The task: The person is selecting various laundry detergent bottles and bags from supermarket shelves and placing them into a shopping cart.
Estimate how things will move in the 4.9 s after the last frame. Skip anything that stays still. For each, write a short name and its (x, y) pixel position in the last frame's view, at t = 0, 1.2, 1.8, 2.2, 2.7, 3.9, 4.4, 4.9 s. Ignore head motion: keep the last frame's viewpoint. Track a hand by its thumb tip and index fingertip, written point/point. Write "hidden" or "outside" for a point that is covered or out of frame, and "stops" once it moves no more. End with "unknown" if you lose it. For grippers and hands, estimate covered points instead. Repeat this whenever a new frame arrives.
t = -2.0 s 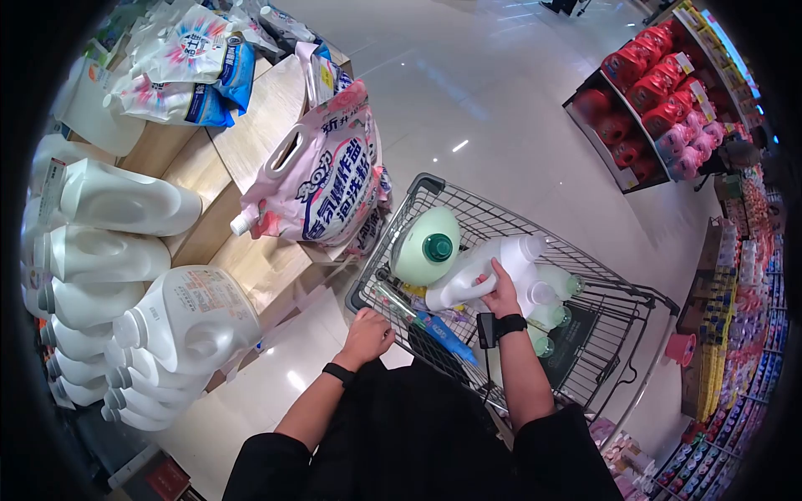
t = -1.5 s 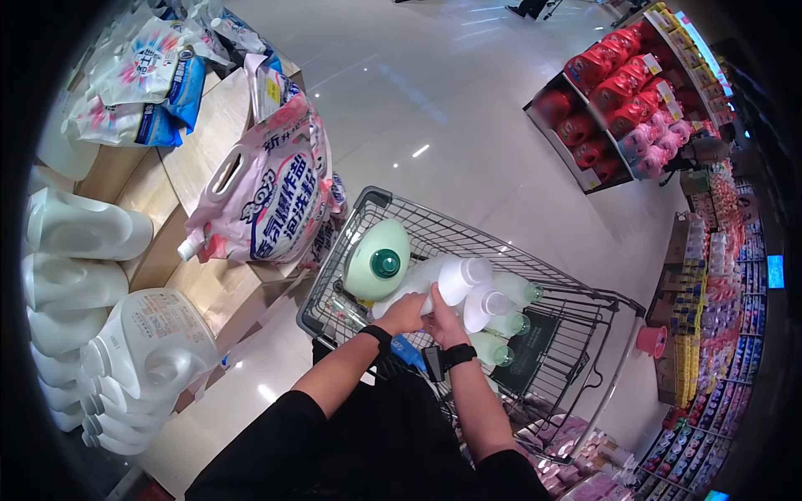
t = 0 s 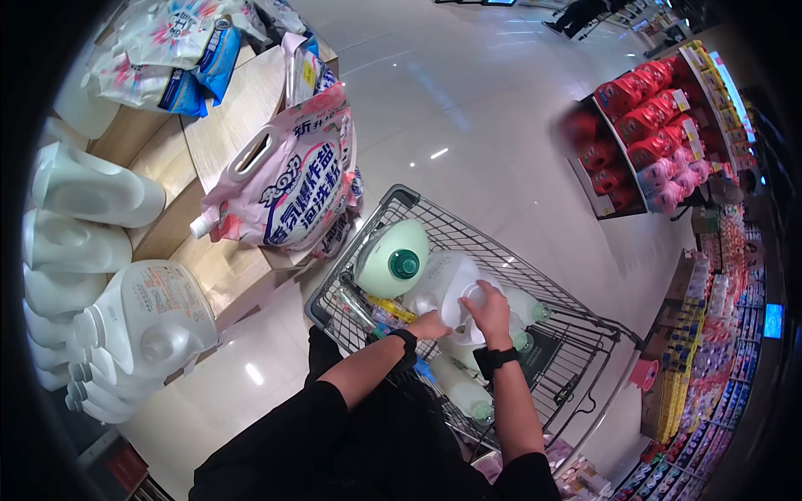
wire shopping cart: (476, 323) (474, 326) (506, 288) (518, 255) (518, 224) (528, 187) (526, 132) (529, 108)
white detergent jug: (442, 288) (460, 281) stops
left hand: (453, 335)/(451, 320) (360, 377)/(354, 346) (403, 341)/(400, 312) (432, 316)/(410, 298) (455, 300)/(432, 287) (477, 267)/(456, 251) (493, 199)/(469, 195) (507, 169)/(485, 164)
right hand: (462, 300)/(479, 281) (453, 410)/(453, 416) (496, 362)/(496, 369) (519, 325)/(520, 332) (535, 289)/(536, 298) (558, 255)/(558, 260) (564, 189)/(565, 196) (567, 155)/(570, 162)

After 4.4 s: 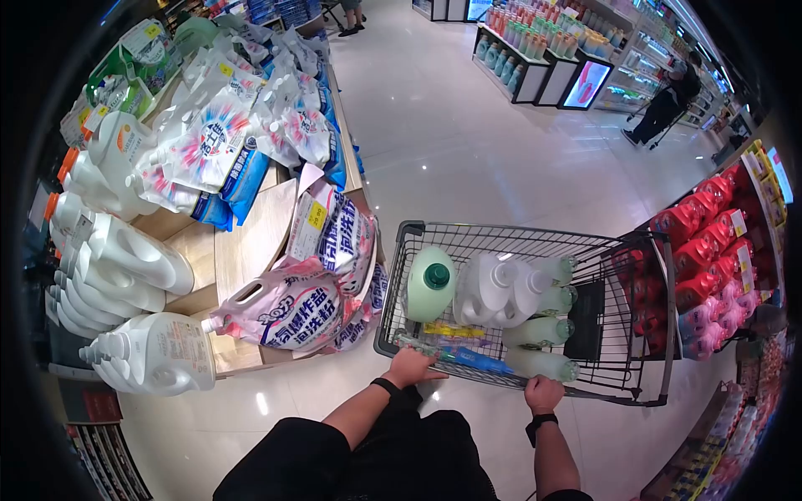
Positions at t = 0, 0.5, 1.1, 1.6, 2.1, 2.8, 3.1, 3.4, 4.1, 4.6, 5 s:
wire shopping cart: (526, 309) (546, 279) (563, 220) (541, 168) (516, 125) (496, 82) (488, 70) (479, 61) (451, 41) (441, 31) (433, 26)
left hand: (447, 378)/(432, 365) (481, 350)/(467, 336) (513, 293)/(496, 289) (502, 226)/(488, 222) (494, 173)/(481, 173) (481, 116)/(468, 119) (476, 103)/(464, 106) (469, 90)/(458, 92) (446, 63)/(436, 64) (439, 49)/(431, 51) (434, 43)/(427, 45)
right hand: (537, 380)/(538, 386) (563, 342)/(564, 348) (583, 276)/(585, 282) (566, 215)/(569, 221) (550, 162)/(553, 167) (527, 110)/(531, 114) (518, 94)/(522, 98) (509, 80)/(512, 84) (481, 57)/(485, 59) (470, 43)/(473, 44) (460, 35)/(464, 37)

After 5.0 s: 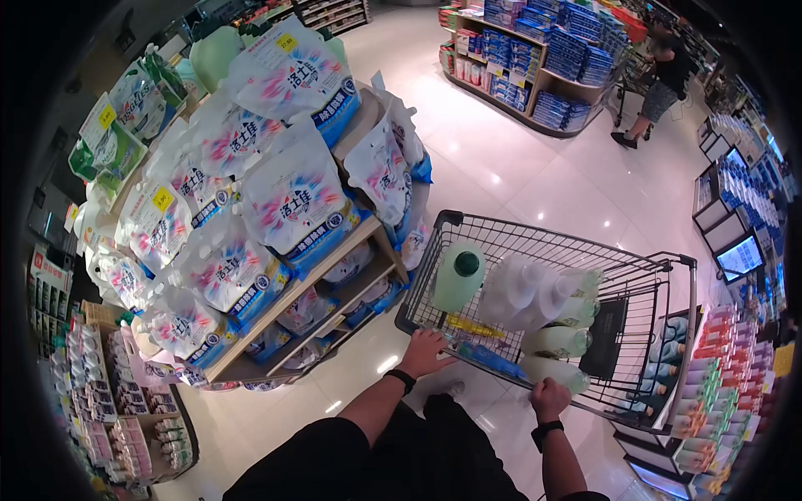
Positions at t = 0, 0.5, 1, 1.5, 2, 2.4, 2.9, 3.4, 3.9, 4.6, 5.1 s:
wire shopping cart: (545, 313) (565, 266) (571, 198) (565, 153) (564, 117) (554, 96) (528, 74) (506, 60) (492, 46) (471, 34) (448, 37)
left hand: (454, 361)/(444, 348) (488, 318)/(476, 310) (511, 251)/(499, 244) (524, 198)/(512, 194) (537, 157)/(526, 156) (532, 134)/(523, 134) (508, 103)/(501, 103) (493, 83)/(485, 83) (482, 69)/(475, 70) (462, 56)/(454, 57) (442, 54)/(437, 57)
right hand: (542, 383)/(543, 390) (573, 331)/(574, 339) (586, 264)/(589, 271) (589, 204)/(591, 210) (591, 160)/(594, 165) (581, 130)/(584, 134) (554, 101)/(558, 105) (535, 82)/(538, 86) (519, 64)/(522, 68) (494, 48)/(497, 51) (474, 48)/(476, 51)

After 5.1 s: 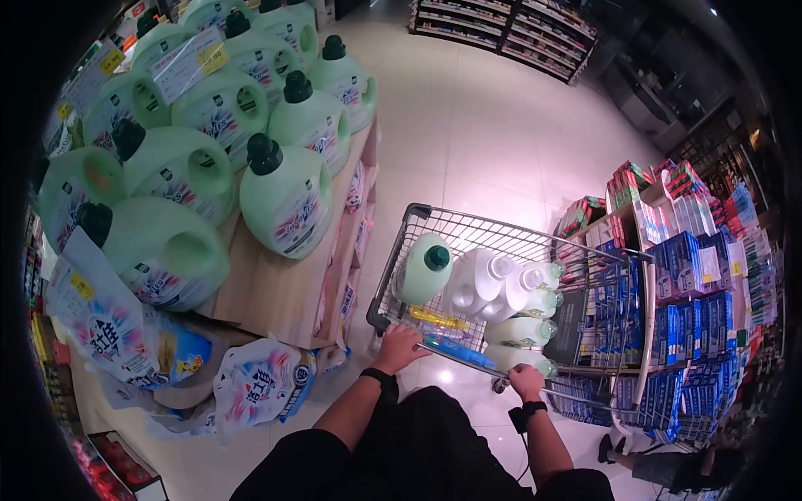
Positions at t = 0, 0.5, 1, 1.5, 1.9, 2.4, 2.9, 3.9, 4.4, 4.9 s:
wire shopping cart: (511, 307) (502, 286) (504, 284) (495, 279) (501, 283) (503, 292) (487, 293) (511, 291) stops
large green detergent jug with dark green cap: (425, 268) (425, 268) (425, 268) (425, 268) (429, 275) (431, 295) (436, 304) (458, 291) (460, 320) (402, 325)
left hand: (429, 352)/(418, 344) (432, 336)/(421, 327) (445, 321)/(436, 314) (437, 319)/(427, 309) (439, 325)/(428, 316) (447, 341)/(436, 331) (435, 345)/(425, 336) (416, 305)/(405, 276) (433, 352)/(423, 337) (421, 312)/(416, 298)
right hand: (512, 371)/(513, 372) (425, 310)/(428, 295) (426, 277)/(426, 274) (458, 218)/(454, 222) (428, 214)/(427, 228) (426, 231)/(425, 241) (411, 251)/(412, 258) (443, 300)/(440, 291) (449, 348)/(438, 332) (458, 341)/(450, 329)

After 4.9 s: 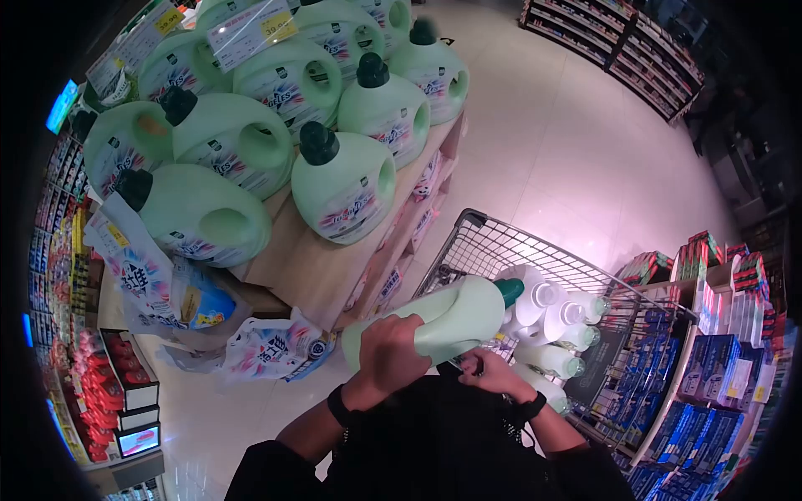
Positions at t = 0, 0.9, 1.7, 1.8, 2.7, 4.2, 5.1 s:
large green detergent jug with dark green cap: (429, 326) (381, 345) (352, 357) (373, 354) (333, 361) (418, 354) (336, 367)
left hand: (417, 345)/(415, 332) (325, 373)/(321, 366) (303, 415)/(307, 399) (331, 419)/(332, 399) (396, 396)/(383, 367) (378, 362)/(384, 344) (353, 337)/(361, 326)
right hand: (458, 373)/(456, 357) (452, 361)/(428, 329) (426, 370)/(404, 322) (450, 341)/(421, 314) (365, 383)/(363, 365) (530, 285)/(508, 331) (365, 387)/(370, 362)

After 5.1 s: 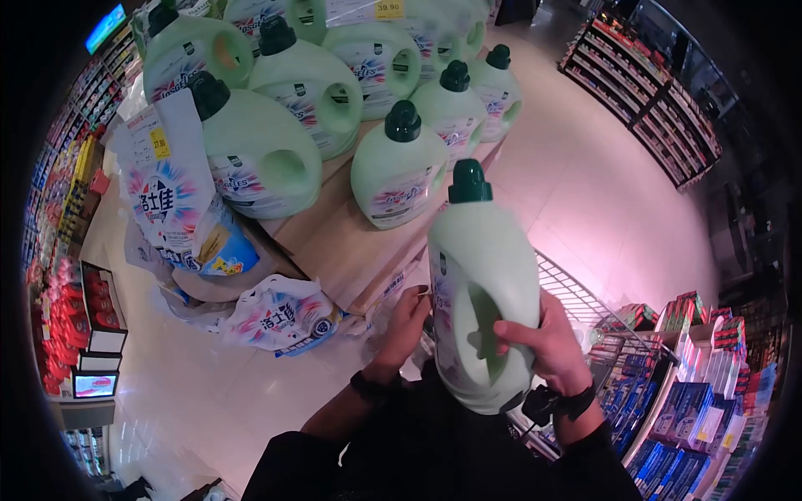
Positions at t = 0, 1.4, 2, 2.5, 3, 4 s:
large green detergent jug with dark green cap: (484, 301) (558, 316) (521, 319) (516, 332) (488, 308) (295, 324)
left hand: (423, 303)/(428, 296) (603, 340)/(586, 329) (458, 306)/(460, 311) (445, 320)/(448, 321) (419, 329)/(422, 317) (347, 363)/(336, 341)
right hand: (487, 332)/(487, 311) (560, 325)/(528, 316) (570, 337)/(547, 322) (576, 348)/(545, 325) (549, 309)/(508, 293) (310, 243)/(296, 259)

